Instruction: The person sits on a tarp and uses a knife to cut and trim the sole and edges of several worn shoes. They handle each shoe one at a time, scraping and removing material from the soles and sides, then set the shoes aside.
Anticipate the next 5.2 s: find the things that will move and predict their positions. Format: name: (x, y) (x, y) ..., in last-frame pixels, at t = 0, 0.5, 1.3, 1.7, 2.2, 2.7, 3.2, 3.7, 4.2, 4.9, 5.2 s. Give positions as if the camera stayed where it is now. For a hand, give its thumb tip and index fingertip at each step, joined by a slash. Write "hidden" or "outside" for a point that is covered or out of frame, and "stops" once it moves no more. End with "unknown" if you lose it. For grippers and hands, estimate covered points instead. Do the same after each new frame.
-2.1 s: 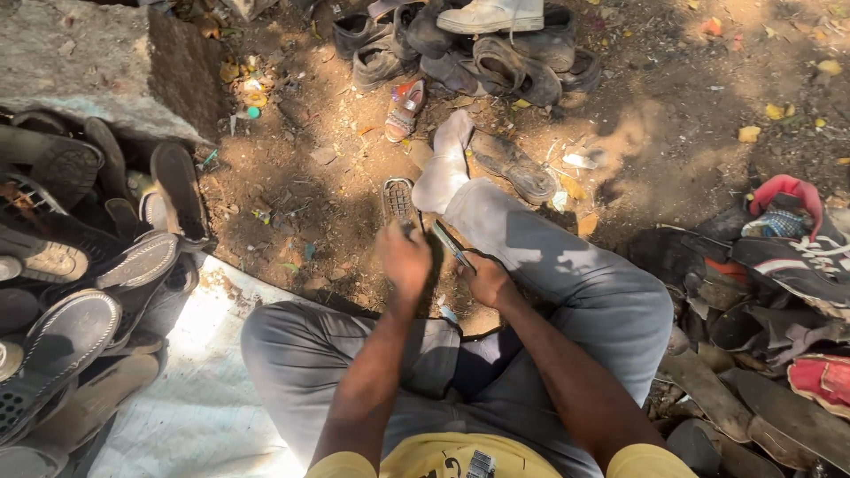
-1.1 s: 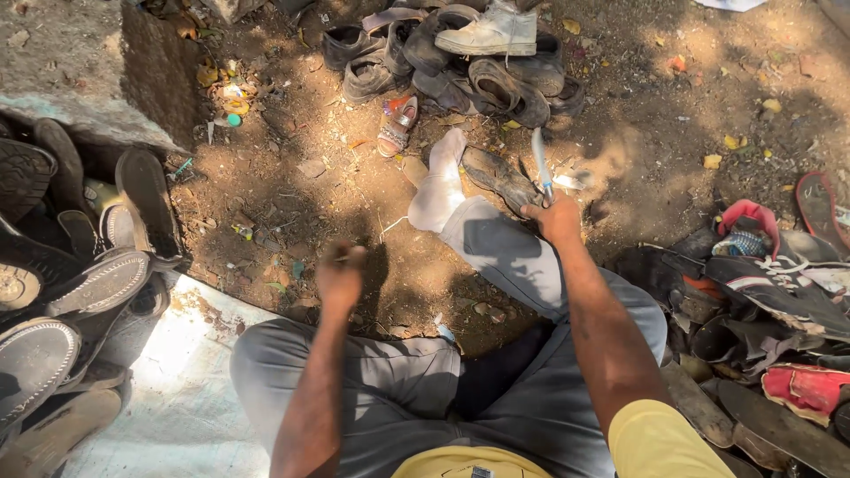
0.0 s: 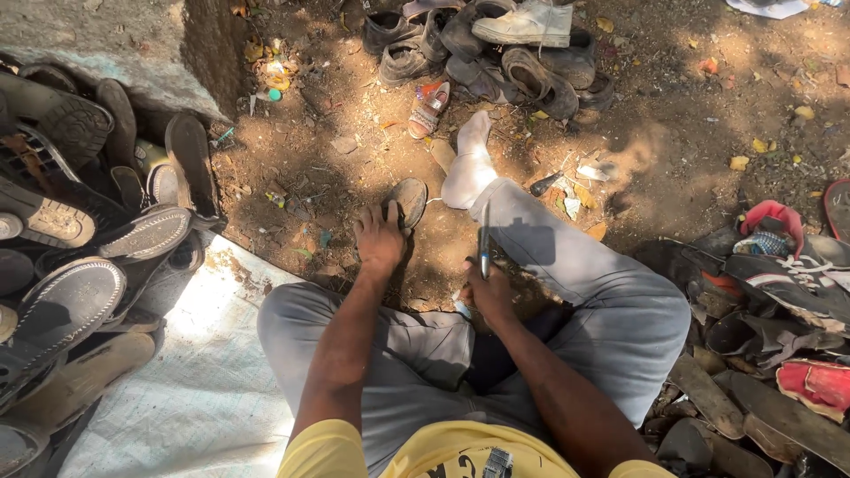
knife with blue-banded handle: (485, 246) (469, 243) (455, 235) (441, 229) (442, 232) (444, 239) (437, 240) (430, 264) (427, 272) (433, 281) (442, 274)
worn brown thong sandal: (400, 219) (419, 220) (420, 225) (419, 221) (422, 221) (429, 219) (426, 218) (427, 220) (428, 225) (429, 230) (434, 224)
left hand: (403, 232)/(388, 207) (432, 227)/(422, 211) (427, 231)/(429, 230) (428, 235)/(429, 231) (427, 237)/(423, 220) (432, 236)/(428, 232) (428, 237)/(424, 231) (425, 233)/(423, 229) (420, 228)/(419, 223) (413, 253)/(412, 243) (427, 247)/(422, 240)
right hand: (467, 268)/(468, 277) (458, 266)/(463, 277) (468, 257)/(470, 245) (451, 248)/(455, 228) (455, 261)/(457, 237) (460, 272)/(462, 249) (439, 261)/(435, 265) (431, 286)/(428, 287) (428, 293)/(425, 293) (432, 290)/(438, 285) (442, 285)/(442, 289)

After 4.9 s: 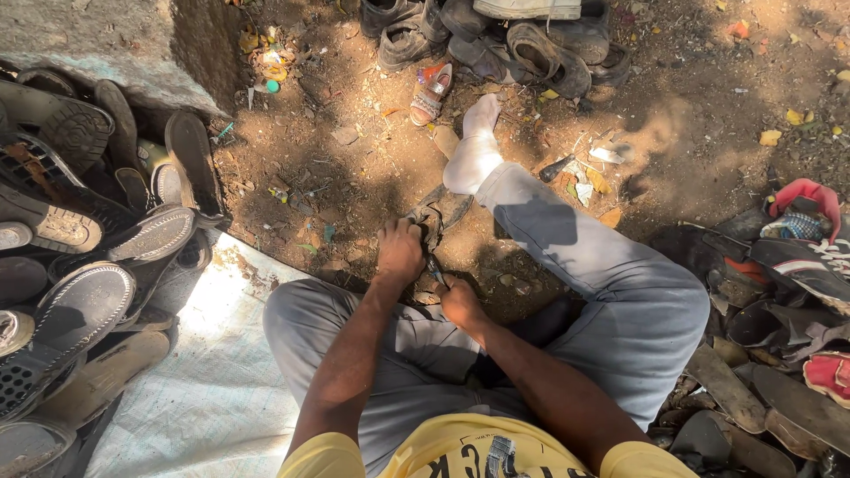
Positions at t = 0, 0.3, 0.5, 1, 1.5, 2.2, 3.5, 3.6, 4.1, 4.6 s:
knife with blue-banded handle: (436, 271) (445, 264) (460, 254) (462, 241) (467, 274) (452, 284) (485, 271) (486, 257) (479, 245) (482, 273)
worn brown thong sandal: (430, 219) (437, 213) (444, 220) (453, 214) (458, 226) (461, 218) (484, 219) (485, 211) (486, 212) (466, 235)
left hand: (414, 243)/(413, 233) (429, 236)/(424, 230) (450, 232)/(440, 225) (455, 245)/(448, 246) (446, 216)/(452, 208) (450, 210)/(455, 200) (499, 228)/(496, 224) (499, 228)/(495, 223) (493, 200)/(493, 200) (444, 215)/(446, 227)
right hand: (435, 281)/(441, 275) (444, 275)/(445, 279) (458, 261)/(460, 258) (458, 266)/(461, 262) (466, 289)/(467, 274) (445, 302)/(442, 307) (478, 282)/(478, 285) (478, 271)/(478, 278) (469, 257)/(470, 257) (478, 280)/(481, 282)

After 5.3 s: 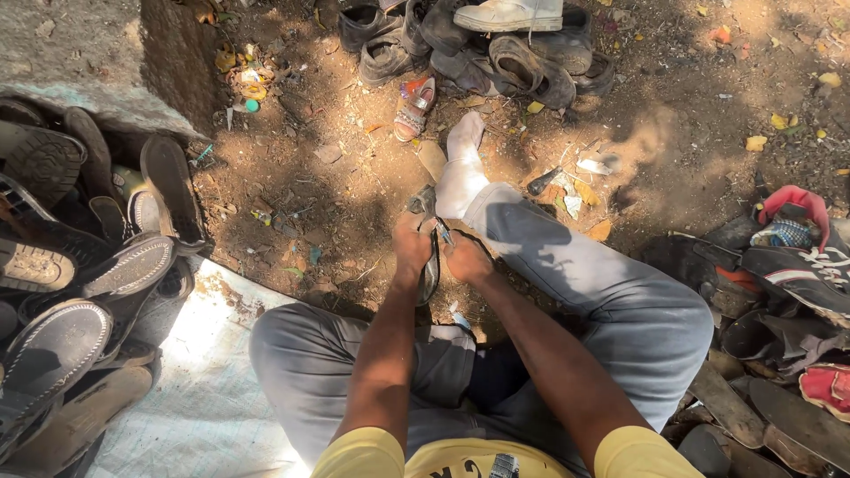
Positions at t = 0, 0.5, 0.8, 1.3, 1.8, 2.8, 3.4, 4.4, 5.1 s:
knife with blue-banded handle: (444, 232) (443, 238) (446, 252) (454, 277) (456, 271) (445, 265) (446, 296) (443, 249) (420, 258)
worn brown thong sandal: (425, 242) (424, 241) (421, 242) (425, 240) (430, 221) (425, 221) (419, 224) (381, 226) (391, 231)
left hand: (432, 220)/(427, 212) (427, 214)/(427, 211) (423, 215)/(423, 210) (419, 211)/(417, 217) (443, 250)/(433, 234) (428, 230)/(420, 222) (417, 233)/(410, 226) (397, 245)/(375, 218) (398, 250)/(390, 242)
right hand: (443, 244)/(449, 233) (449, 256)/(456, 236) (452, 270)/(459, 251) (463, 300)/(469, 285) (457, 287)/(463, 284) (447, 275)/(452, 281) (444, 318)/(446, 323) (452, 276)/(455, 253) (434, 281)/(433, 261)

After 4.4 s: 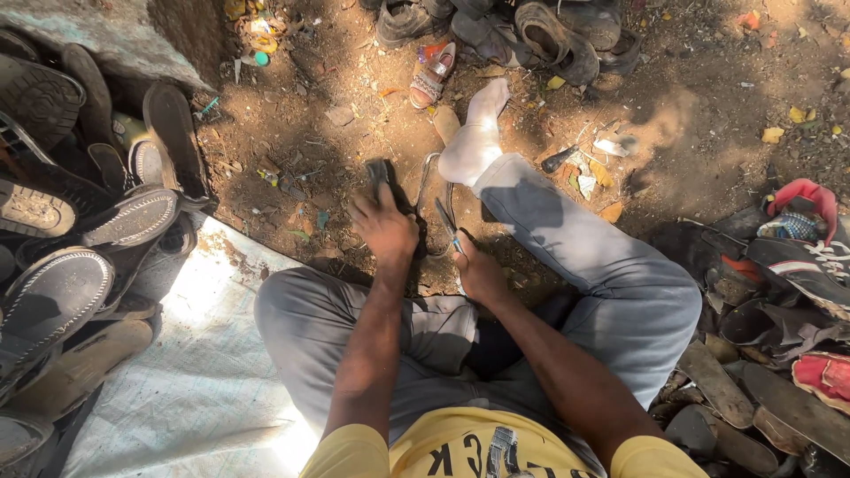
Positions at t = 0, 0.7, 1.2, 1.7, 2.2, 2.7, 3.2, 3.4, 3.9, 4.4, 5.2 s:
knife with blue-banded handle: (449, 227) (425, 235) (429, 259) (451, 285) (441, 241) (444, 239) (449, 248) (445, 243) (454, 248) (454, 231) (431, 226)
worn brown thong sandal: (386, 199) (395, 206) (391, 238) (372, 247) (401, 213) (411, 220) (410, 185) (773, 167) hidden hidden hidden
thin dark cut-off sandal sole: (434, 206) (434, 206) (434, 206) (434, 206) (434, 206) (434, 206) (434, 206) (434, 206) (428, 199) (184, 159) hidden
small orange child's sandal: (432, 74) (432, 74) (432, 74) (432, 74) (432, 74) (432, 74) (432, 74) (432, 74) (432, 74) (432, 74) (428, 41)
left hand: (402, 220)/(381, 190) (402, 226)/(394, 216) (387, 241)/(376, 234) (357, 239)/(354, 243) (427, 211)/(409, 197) (417, 215)/(410, 200) (404, 167)/(397, 156) (685, 206)/(708, 185) (424, 210)/(399, 218) (193, 208)/(212, 202) (427, 62)/(417, 49)
right hand: (456, 255)/(460, 231) (438, 259)/(438, 238) (450, 287)/(443, 261) (486, 313)/(468, 286) (451, 261)/(451, 242) (452, 261)/(450, 239) (468, 272)/(461, 255) (457, 259)/(458, 269) (465, 266)/(461, 245) (462, 255)/(463, 231) (443, 250)/(444, 229)

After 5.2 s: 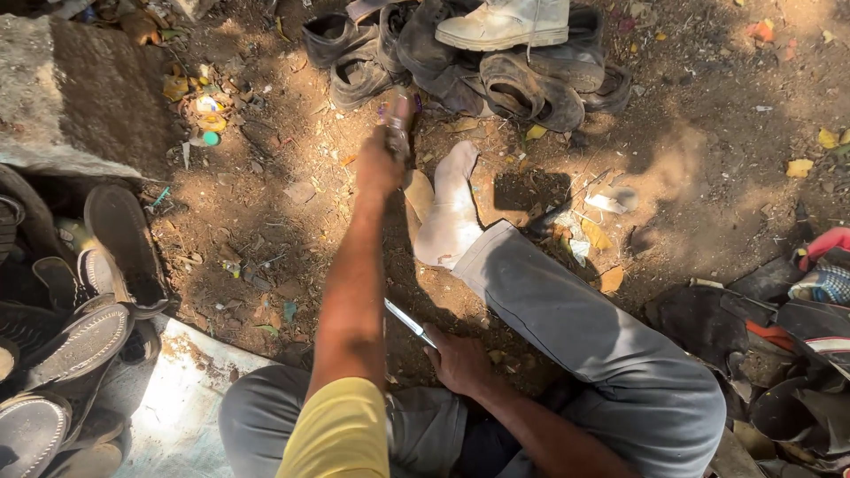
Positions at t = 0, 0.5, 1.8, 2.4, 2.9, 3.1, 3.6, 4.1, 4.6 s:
knife with blue-banded handle: (413, 325) (401, 308) hidden hidden (416, 312) (419, 311) (412, 296) (410, 292) (418, 293)
small orange child's sandal: (397, 126) (735, 203) hidden hidden hidden hidden hidden hidden hidden
tan insole piece: (418, 195) (418, 195) (664, 159) hidden hidden hidden hidden hidden hidden
dusty dark strapped sandal: (531, 92) (531, 92) (531, 92) (524, 103) (352, 259) (377, 274) (390, 264) stops
left hand: (397, 150)/(386, 136) (565, 270)/(559, 228) (585, 212)/(615, 182) (524, 113)/(525, 101) (360, 281)/(352, 263) (370, 301)/(374, 294) (378, 276)/(376, 282) (395, 286)/(383, 284) (389, 286)/(390, 274)
right hand: (427, 352)/(428, 326) (429, 349)/(430, 336) (429, 336)/(428, 329) (436, 339)/(438, 330) (431, 340)/(431, 327) (431, 341)/(429, 327) (432, 329)/(429, 301) (434, 332)/(426, 296) (438, 334)/(439, 333)

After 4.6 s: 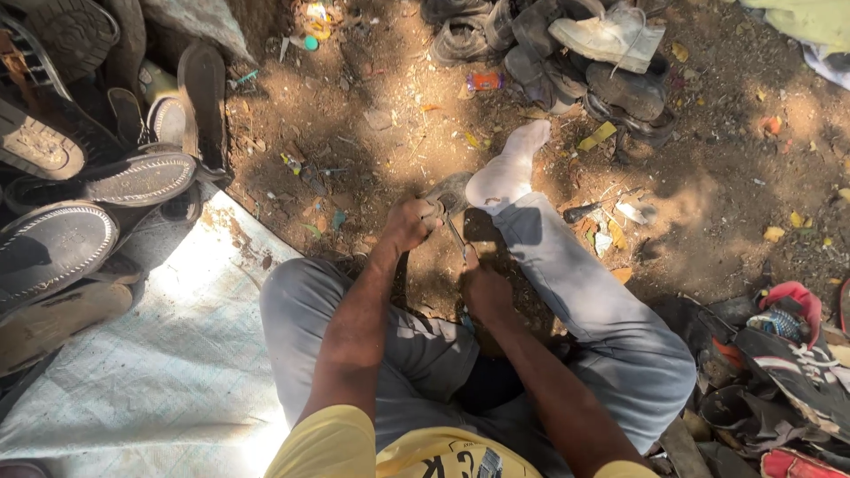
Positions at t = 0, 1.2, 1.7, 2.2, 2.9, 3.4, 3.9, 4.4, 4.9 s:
knife with blue-banded handle: (457, 238) (444, 257) (447, 263) (447, 278) (457, 282) (457, 294) (473, 280) (483, 277) (479, 263)
dusty dark strapped sandal: (436, 206) (445, 201) (453, 205) (451, 216) (464, 224) (467, 224) (473, 218) (471, 220) (441, 232)
left hand: (439, 219)/(440, 211) (456, 216)/(443, 225) (459, 210)/(458, 211) (455, 228)/(452, 228) (469, 250)/(469, 243) (472, 251)/(475, 241) (481, 233)/(488, 227) (501, 245)/(492, 244) (465, 249)/(466, 239)
right hand: (466, 279)/(466, 280) (446, 277)/(449, 260) (444, 280)/(449, 268) (444, 295)/(447, 278) (452, 297)/(457, 283) (454, 317)/(466, 298) (463, 303)/(476, 286) (473, 288)/(484, 273) (478, 277)/(486, 258)

